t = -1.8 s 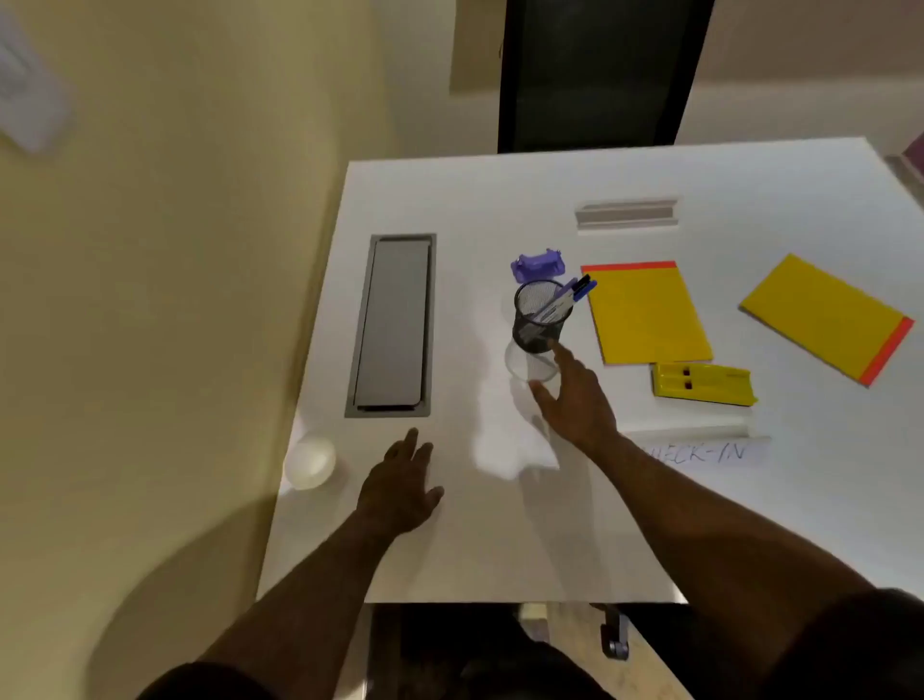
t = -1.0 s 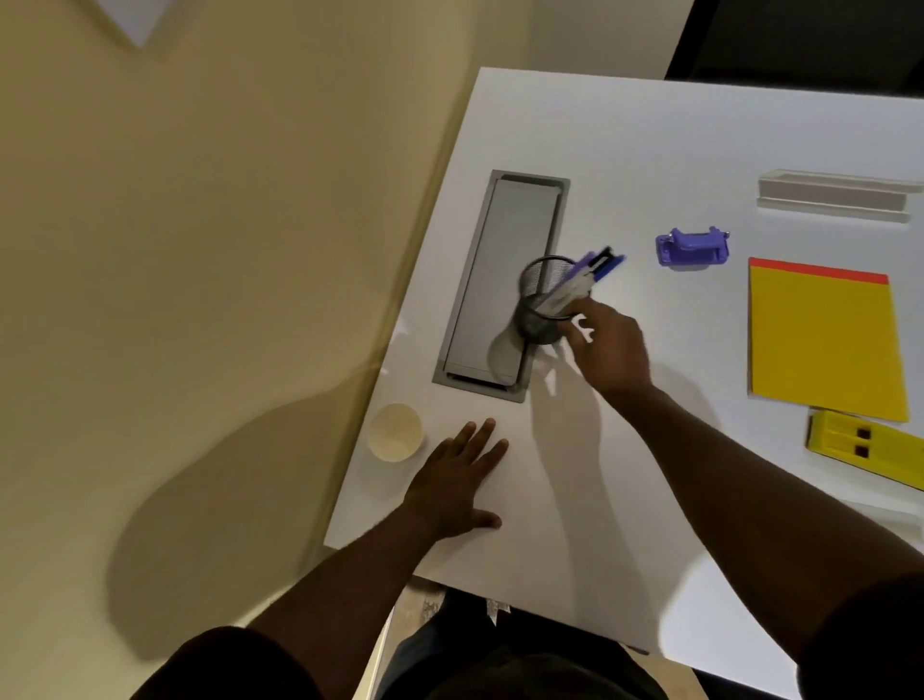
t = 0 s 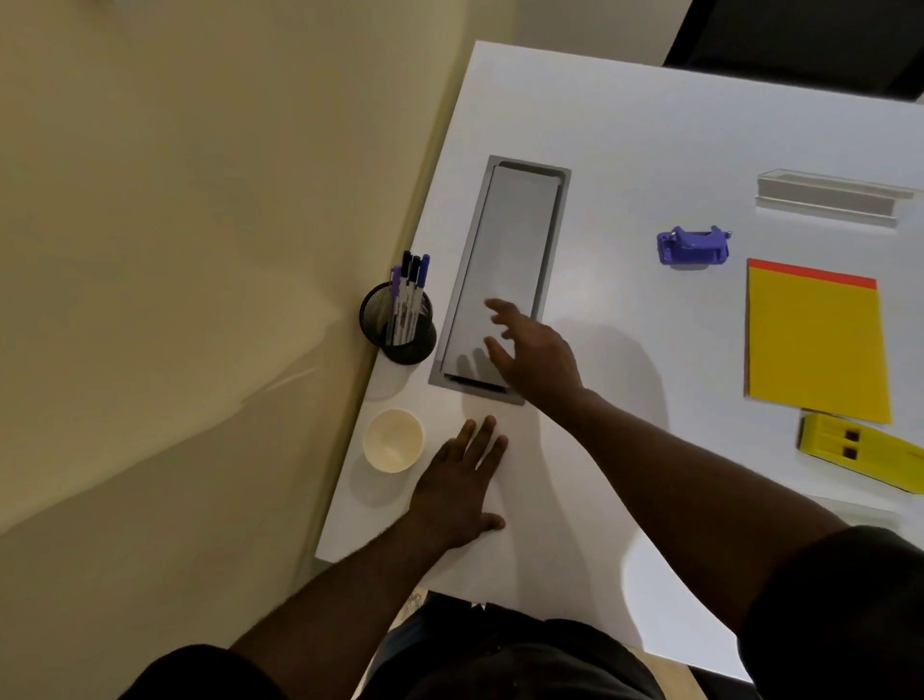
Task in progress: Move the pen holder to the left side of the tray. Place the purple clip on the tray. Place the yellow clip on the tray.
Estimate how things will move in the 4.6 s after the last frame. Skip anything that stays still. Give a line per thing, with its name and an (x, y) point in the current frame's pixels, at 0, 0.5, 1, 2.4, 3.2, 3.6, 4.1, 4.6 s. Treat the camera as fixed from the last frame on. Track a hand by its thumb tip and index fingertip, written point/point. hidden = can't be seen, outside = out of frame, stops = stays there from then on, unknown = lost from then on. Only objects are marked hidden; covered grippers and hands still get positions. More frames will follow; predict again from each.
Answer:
purple hole punch clip: (693, 245) (693, 245) (685, 242) (432, 261) stops
yellow plastic clip: (863, 452) (863, 452) (863, 452) (863, 452) (863, 452) (868, 448) (826, 421) (609, 248)
left hand: (507, 516)/(503, 428) (525, 449)/(510, 341) (525, 448)/(512, 336) (527, 450)/(502, 349) (531, 457)/(505, 355) (528, 457)/(505, 357) (523, 441)/(499, 350) (513, 428)/(492, 328)
right hand: (485, 342)/(490, 301) (679, 270)/(681, 272) (691, 239)/(685, 243) (432, 255)/(438, 265) (701, 368)/(701, 368) (798, 446)/(854, 413) (838, 438)/(856, 409) (594, 244)/(628, 241)

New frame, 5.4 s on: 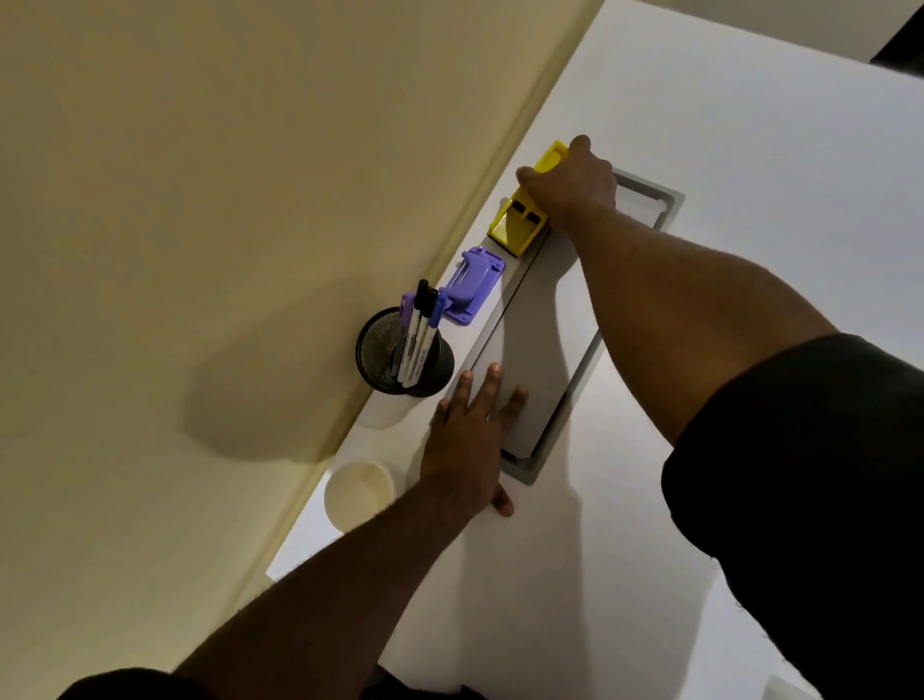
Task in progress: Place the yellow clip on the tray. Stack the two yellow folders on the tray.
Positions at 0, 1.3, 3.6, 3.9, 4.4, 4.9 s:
yellow folder with red edge: outside outside (766, 363) (722, 438) (781, 281) (796, 250)
yellow folder with red edge: outside outside outside (819, 350) (770, 290) (790, 256)
left hand: (513, 500)/(522, 378) (516, 512)/(524, 382) (807, 262)/(795, 276) (819, 212)/(805, 237) (704, 282)/(709, 226) (701, 252)/(705, 211)
right hand: (524, 168)/(566, 154) (770, 391)/(768, 390) outside outside (908, 328)/outside (836, 313)/(850, 302)

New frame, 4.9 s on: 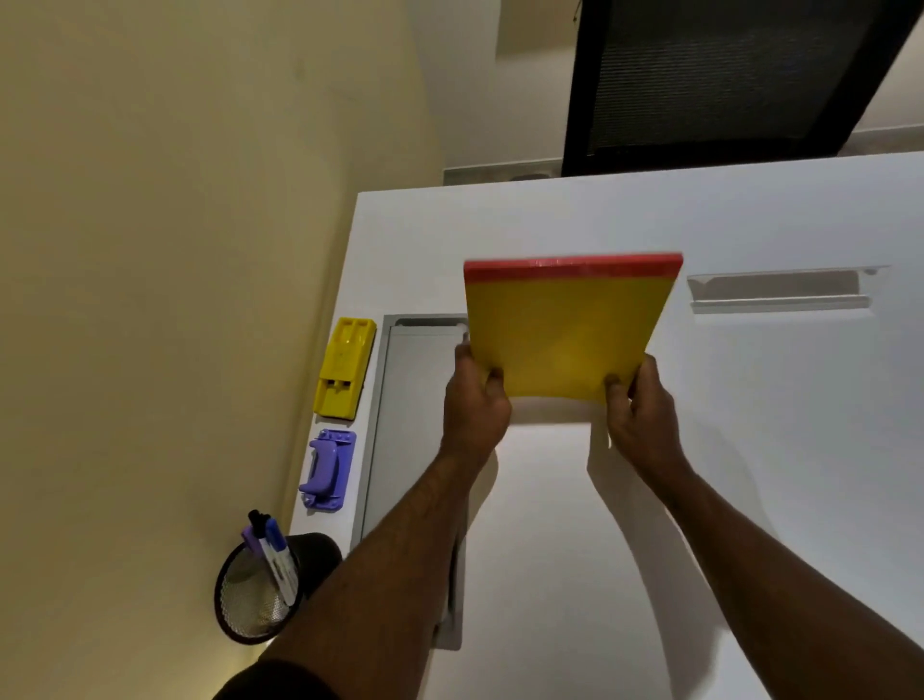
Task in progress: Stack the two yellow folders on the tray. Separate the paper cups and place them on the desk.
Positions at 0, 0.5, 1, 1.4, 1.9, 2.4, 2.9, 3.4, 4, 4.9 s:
yellow folder with red edge: (566, 329) (416, 246) (402, 258) stops
left hand: (491, 363)/(478, 332) (361, 276)/(361, 270) (354, 294)/(341, 271) (366, 297)/(332, 269) (459, 453)/(426, 393) outside outside outside unknown
right hand: (607, 369)/(614, 353) (459, 268)/(467, 255) (429, 282)/(448, 268) (471, 316)/(488, 297) (489, 452)/(514, 390) (446, 656)/(451, 590) outside outside unknown

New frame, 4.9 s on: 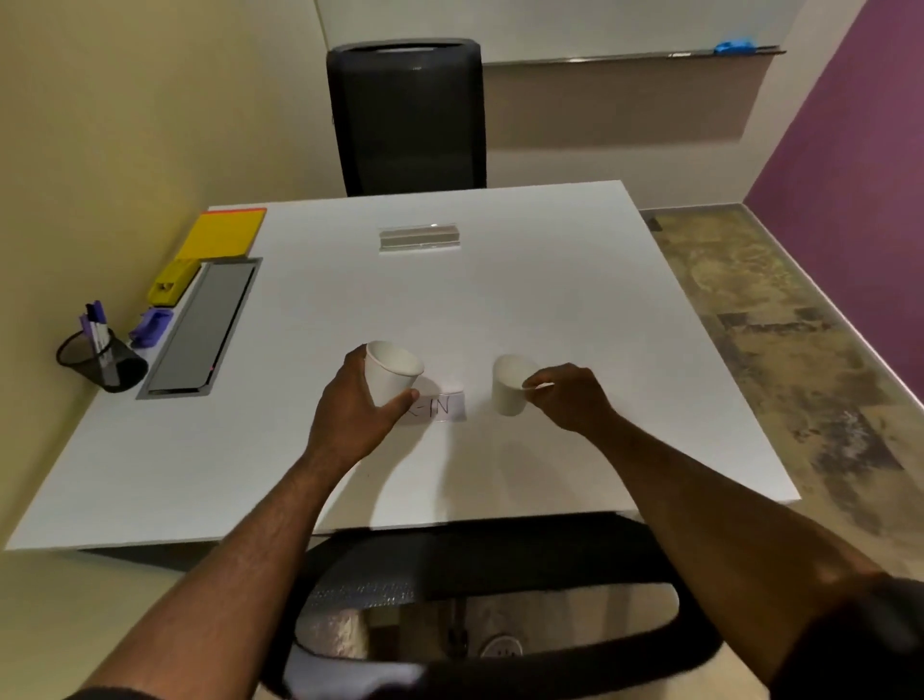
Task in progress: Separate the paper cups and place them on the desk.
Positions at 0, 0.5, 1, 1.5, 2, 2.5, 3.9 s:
white paper cup: (390, 372) (397, 364) (633, 346) outside outside (891, 220) (535, 182)
left hand: (414, 392)/(372, 346) (424, 381)/(379, 343) (660, 371)/(612, 319) outside outside (888, 239)/(840, 231) (576, 218)/(554, 234)
right hand: (530, 395)/(528, 390) (519, 409)/(514, 391) (722, 414)/(710, 399) outside outside (910, 217)/(904, 215) (544, 178)/(530, 180)

